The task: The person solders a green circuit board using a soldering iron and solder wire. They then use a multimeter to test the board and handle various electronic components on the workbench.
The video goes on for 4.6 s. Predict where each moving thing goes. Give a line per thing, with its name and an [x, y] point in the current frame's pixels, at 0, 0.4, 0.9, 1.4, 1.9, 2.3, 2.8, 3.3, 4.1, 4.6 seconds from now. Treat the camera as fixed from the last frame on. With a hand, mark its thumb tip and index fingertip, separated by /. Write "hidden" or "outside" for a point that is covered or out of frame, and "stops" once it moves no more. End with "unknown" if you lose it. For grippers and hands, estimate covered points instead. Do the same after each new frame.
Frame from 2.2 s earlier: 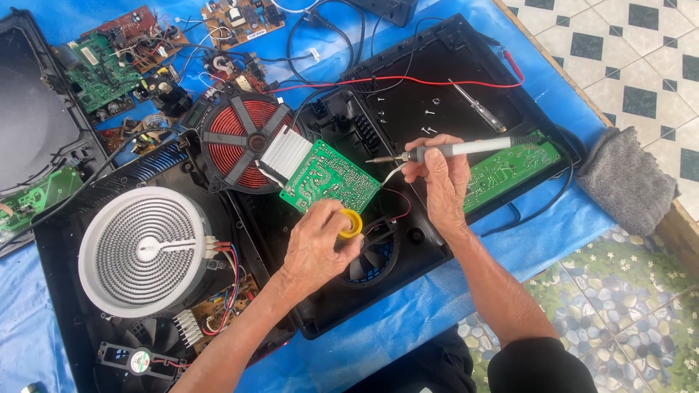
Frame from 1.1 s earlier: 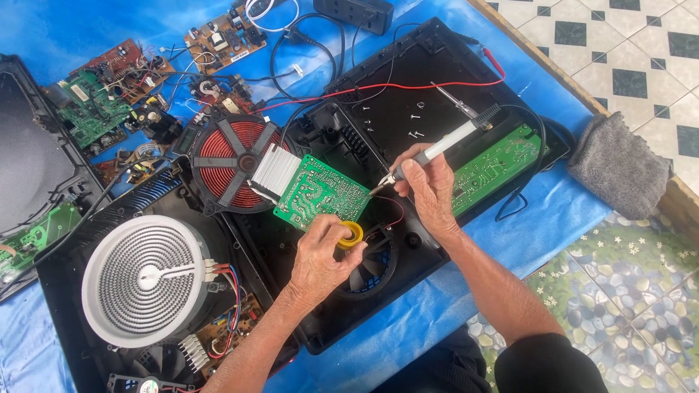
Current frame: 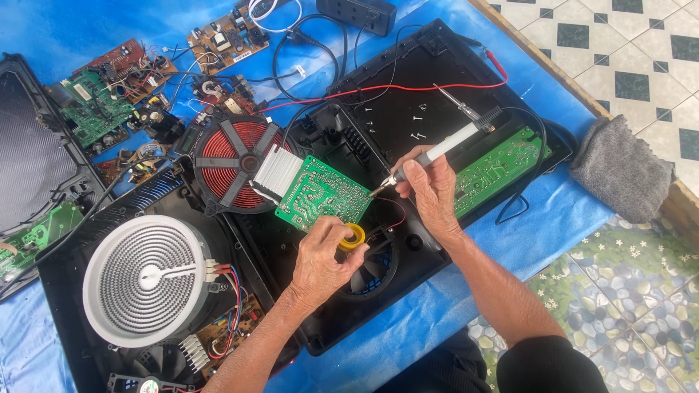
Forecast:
white and grey soldering iron: [435, 152] [433, 152] [433, 153] [437, 162] [435, 163] stops
yellow solder wire spool: [351, 237] [351, 236] [350, 235] [341, 231] stops
left hand: [363, 243]/[350, 237] [364, 242]/[349, 235] [364, 242]/[349, 235] [355, 235]/[340, 223] stops
right hand: [408, 159]/[406, 160] [405, 160]/[404, 160] [406, 161]/[404, 161] [401, 167]/[402, 165] [400, 168]/[400, 165] [398, 169]/[399, 167] stops

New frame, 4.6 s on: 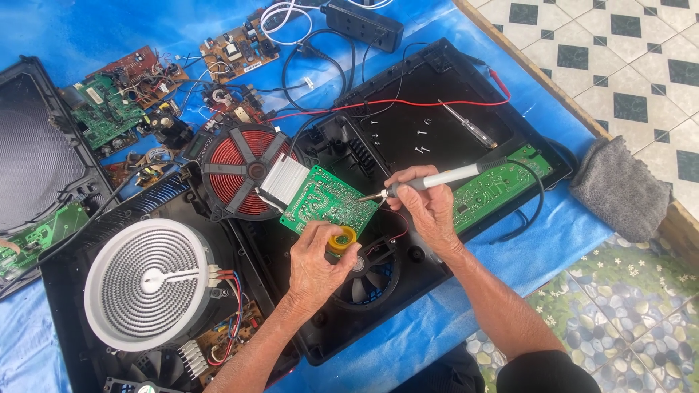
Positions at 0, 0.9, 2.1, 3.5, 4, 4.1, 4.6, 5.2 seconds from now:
white and grey soldering iron: [436, 180] [433, 195] [419, 211] stops
right hand: [400, 185]/[401, 182] [397, 192]/[400, 189] [379, 205]/[382, 199] stops

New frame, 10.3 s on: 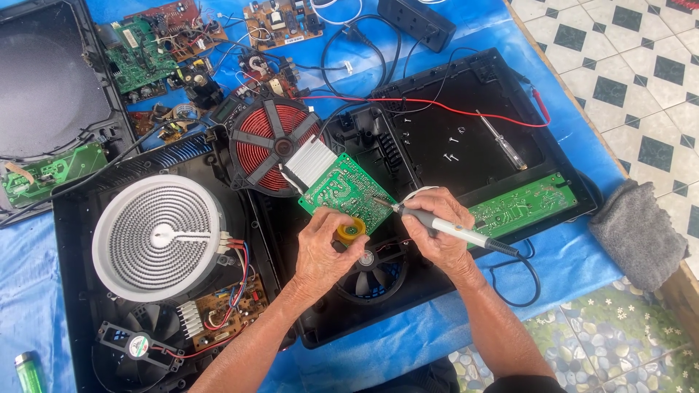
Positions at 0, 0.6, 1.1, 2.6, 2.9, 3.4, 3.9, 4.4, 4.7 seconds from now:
white and grey soldering iron: [441, 224] [442, 224] [441, 223] [441, 224] [443, 225] [441, 224] [439, 238] stops

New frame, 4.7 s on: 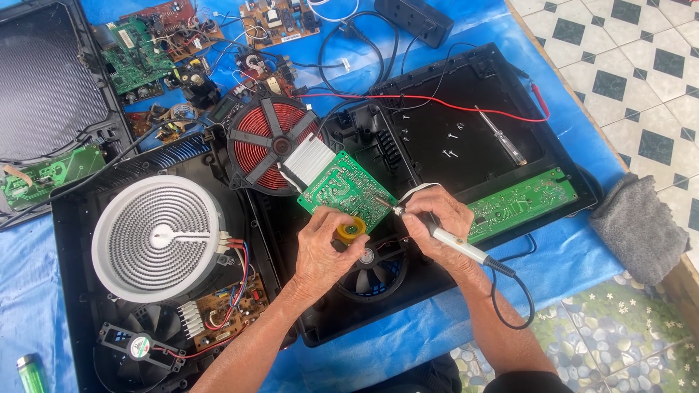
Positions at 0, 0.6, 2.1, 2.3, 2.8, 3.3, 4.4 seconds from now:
left hand: [364, 235]/[352, 224] [364, 235]/[351, 224] [352, 238]/[342, 234] stops

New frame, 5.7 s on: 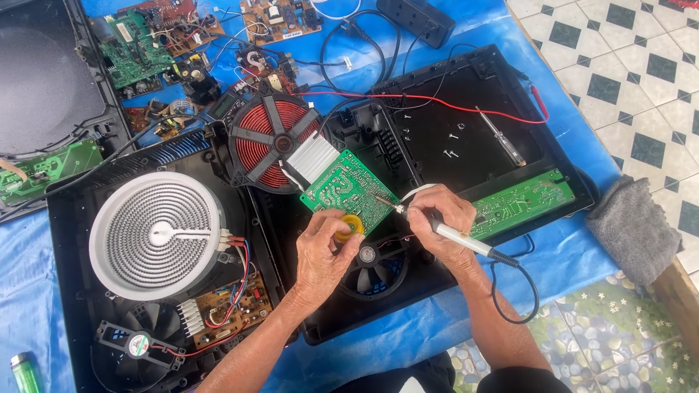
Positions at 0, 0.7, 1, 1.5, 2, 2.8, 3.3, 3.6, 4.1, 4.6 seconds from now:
yellow solder wire spool: [349, 228] [350, 226] [352, 222] [354, 222] [356, 223] [353, 217] [353, 211] [354, 211] [358, 219] [357, 219]
left hand: [359, 234]/[347, 237] [368, 228]/[348, 231] [370, 225]/[348, 227] [371, 226]/[350, 228] [374, 227]/[351, 229] [371, 227]/[352, 219] [359, 223]/[354, 213] [355, 220]/[356, 213] [369, 223]/[358, 223] [369, 223]/[356, 225]

